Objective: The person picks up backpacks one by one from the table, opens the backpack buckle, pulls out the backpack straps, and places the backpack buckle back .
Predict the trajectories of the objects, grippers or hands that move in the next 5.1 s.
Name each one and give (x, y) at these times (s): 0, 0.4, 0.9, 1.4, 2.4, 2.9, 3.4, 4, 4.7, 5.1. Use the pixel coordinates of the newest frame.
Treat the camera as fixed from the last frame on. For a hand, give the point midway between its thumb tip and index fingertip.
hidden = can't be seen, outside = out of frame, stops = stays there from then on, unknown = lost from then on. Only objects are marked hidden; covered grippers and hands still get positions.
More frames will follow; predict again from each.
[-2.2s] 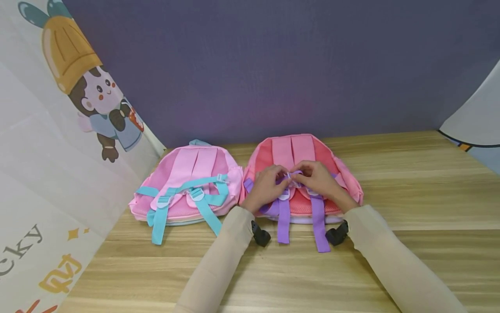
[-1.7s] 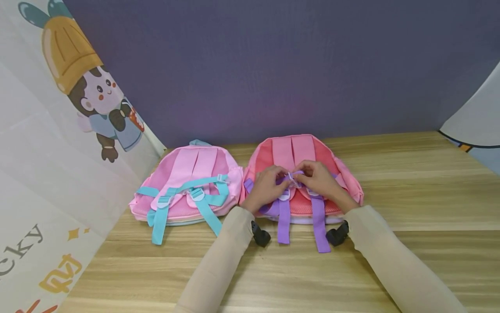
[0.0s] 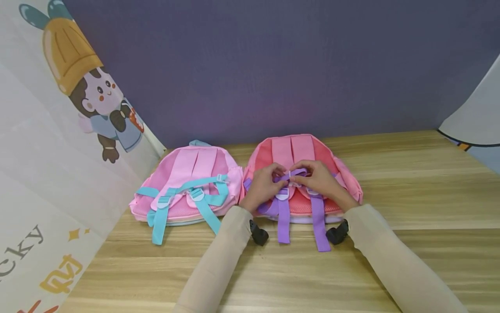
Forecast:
purple backpack strap: (297, 173) (297, 172) (298, 172) (298, 171) (299, 170) (301, 168) (301, 168) (303, 168) (306, 171) (308, 172)
right hand: (293, 176) (292, 176) (292, 176) (291, 175) (292, 176) (294, 174) (296, 172) (298, 169) (306, 163) (312, 160)

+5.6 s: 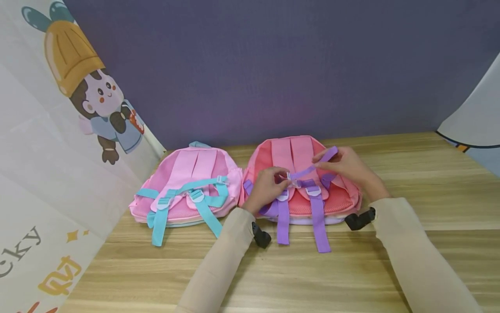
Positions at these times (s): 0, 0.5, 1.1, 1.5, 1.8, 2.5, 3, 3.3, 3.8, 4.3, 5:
purple backpack strap: (312, 169) (316, 168) (311, 174) (311, 176) (311, 176) (305, 175) stops
right hand: (318, 163) (330, 164) (335, 171) (334, 174) (327, 172) (303, 173) (295, 177) stops

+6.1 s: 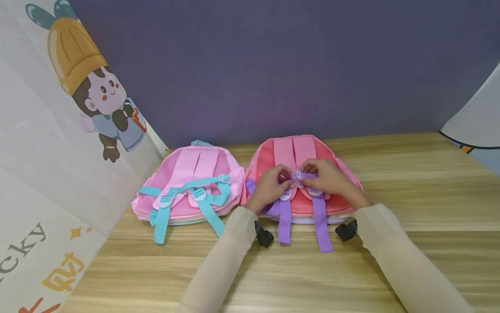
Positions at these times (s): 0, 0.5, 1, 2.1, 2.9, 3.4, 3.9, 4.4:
small white strap buckle: (299, 175) (301, 175) (303, 175) (310, 173) (314, 173) (316, 173) (319, 172) (321, 172)
right hand: (304, 177) (306, 177) (308, 178) (315, 176) (320, 176) (321, 176) (325, 175) (327, 174)

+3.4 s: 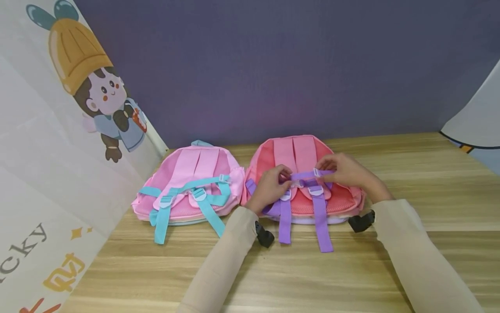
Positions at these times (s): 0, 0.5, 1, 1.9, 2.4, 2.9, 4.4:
purple backpack strap: (311, 174) (312, 174) (313, 174) (316, 173) (319, 167) (316, 176) hidden
small white strap buckle: (316, 173) (319, 172) (321, 172) (325, 172) (331, 164) (332, 172) hidden
right hand: (321, 176) (325, 175) (328, 174) (331, 174) (336, 167) (338, 174) unknown

